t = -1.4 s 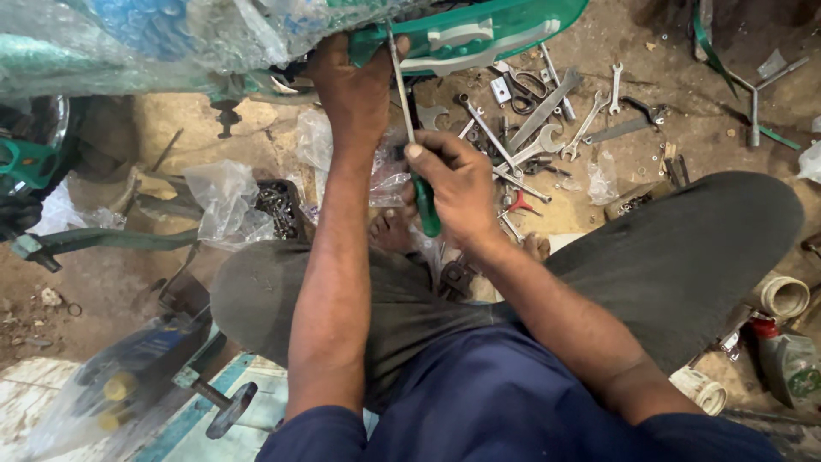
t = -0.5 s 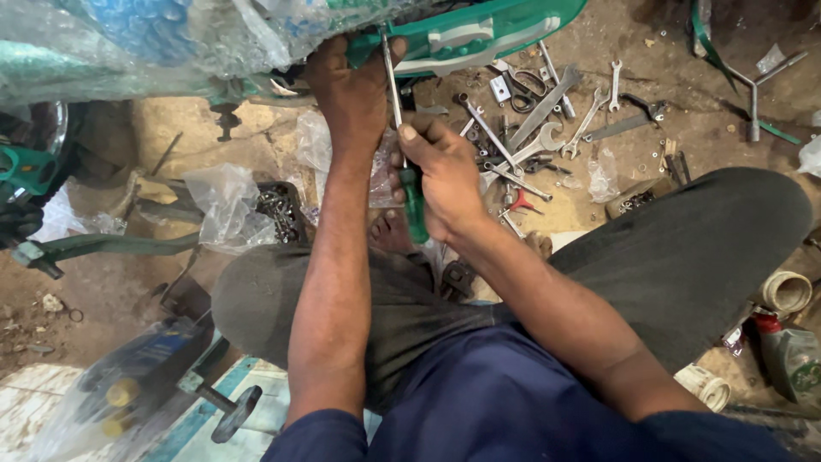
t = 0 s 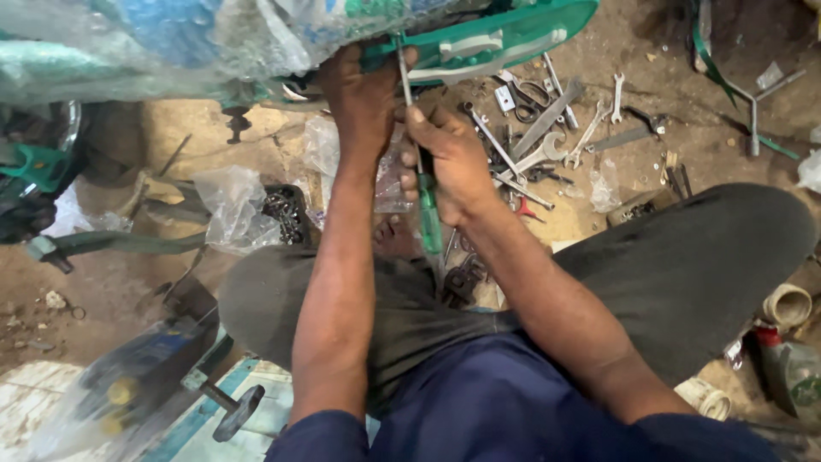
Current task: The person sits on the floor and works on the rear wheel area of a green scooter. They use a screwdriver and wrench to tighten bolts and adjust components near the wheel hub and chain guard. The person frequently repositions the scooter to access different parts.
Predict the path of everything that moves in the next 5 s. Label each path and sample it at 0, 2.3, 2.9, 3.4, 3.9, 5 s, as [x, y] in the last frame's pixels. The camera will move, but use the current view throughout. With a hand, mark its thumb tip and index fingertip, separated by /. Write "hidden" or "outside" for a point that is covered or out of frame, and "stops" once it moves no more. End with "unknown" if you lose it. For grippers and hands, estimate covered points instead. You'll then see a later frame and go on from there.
green plastic-wrapped scooter: [346, 38] outside outside outside outside [429, 18]
green-handled screwdriver: [416, 148] [662, 30] hidden hidden hidden hidden
left hand: [410, 53]/[393, 53] outside [458, 80]/[426, 5] [553, 86]/[483, 26] [518, 122]/[485, 70] [539, 105]/[504, 118]
right hand: [415, 112]/[404, 121] outside outside outside unknown

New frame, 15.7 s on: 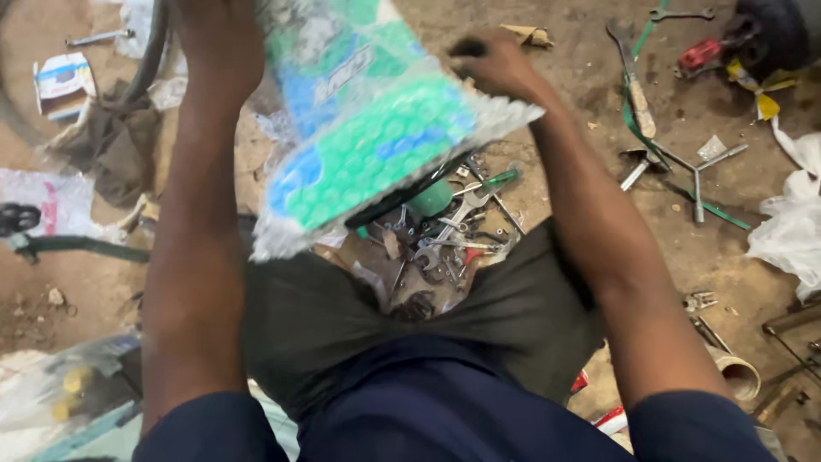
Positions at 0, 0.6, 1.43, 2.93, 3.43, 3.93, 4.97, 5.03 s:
green plastic-wrapped scooter: [353, 103] [350, 128] [353, 188] [333, 108] hidden hidden [258, 147] [258, 151]
left hand: [235, 2]/outside [211, 37]/[200, 22] [244, 390]/[221, 339] unknown
right hand: [457, 64]/[454, 52] [359, 18]/outside outside [398, 47]/[401, 33] unknown

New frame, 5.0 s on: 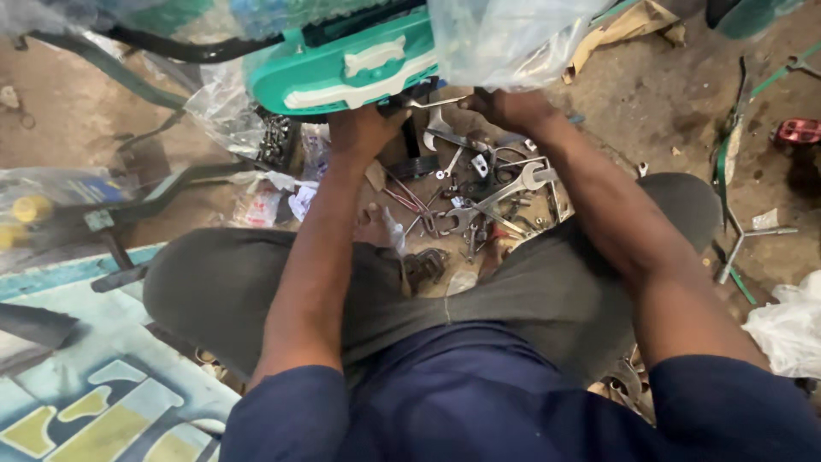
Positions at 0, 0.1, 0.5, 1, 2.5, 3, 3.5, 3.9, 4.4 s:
green plastic-wrapped scooter: [353, 45] [352, 51] [352, 35] [354, 47] hidden hidden [399, 30] [346, 38] [333, 18]
silver offset ring wrench: [445, 101] [449, 105] [453, 97] [451, 104] [361, 132] [354, 129] [392, 114] hidden hidden
left hand: [409, 118]/[387, 74] [409, 119]/[385, 76] [391, 89]/[375, 70] [389, 92]/[375, 73] unknown
right hand: [467, 108]/[472, 92] [464, 108]/[467, 87] [475, 92]/[490, 96] [470, 98]/[477, 81] [391, 111]/[377, 111] [414, 96]/[385, 96] [277, 154]/[271, 146] stops

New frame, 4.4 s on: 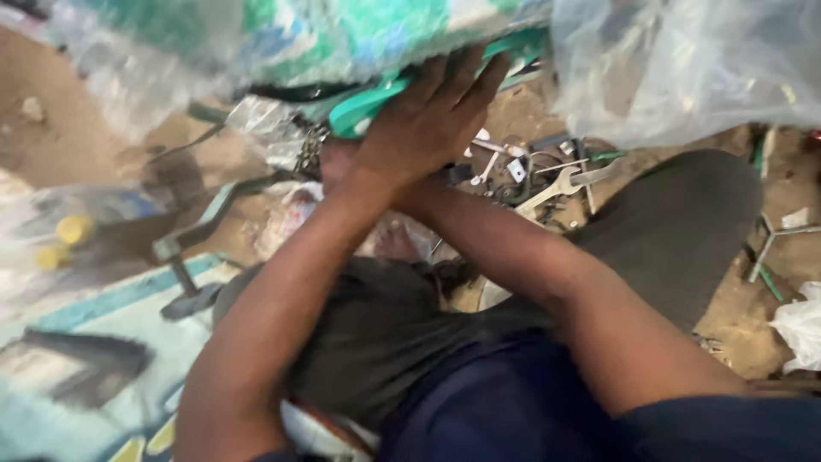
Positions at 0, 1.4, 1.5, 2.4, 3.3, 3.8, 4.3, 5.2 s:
green plastic-wrapped scooter: [385, 45] [394, 82] [396, 83] [387, 68] [402, 80] [401, 77] [395, 72] [386, 62]
silver offset ring wrench: hidden [460, 140] [465, 136] [492, 120] [475, 141] [505, 124] [477, 129] [432, 157]
left hand: [468, 107]/[475, 71] [441, 149]/[418, 120] [442, 151]/[418, 111] [438, 148]/[420, 139] [449, 153]/[417, 105] [453, 150]/[427, 106] [453, 140]/[426, 103] [430, 150]/[406, 124]
right hand: [318, 174]/[308, 159] [463, 146]/[463, 139] [478, 133]/[473, 143] [540, 105]/[530, 99] [501, 118]/[509, 96] [538, 102]/[523, 109] [502, 120]/[495, 124] [440, 154]/[440, 140]

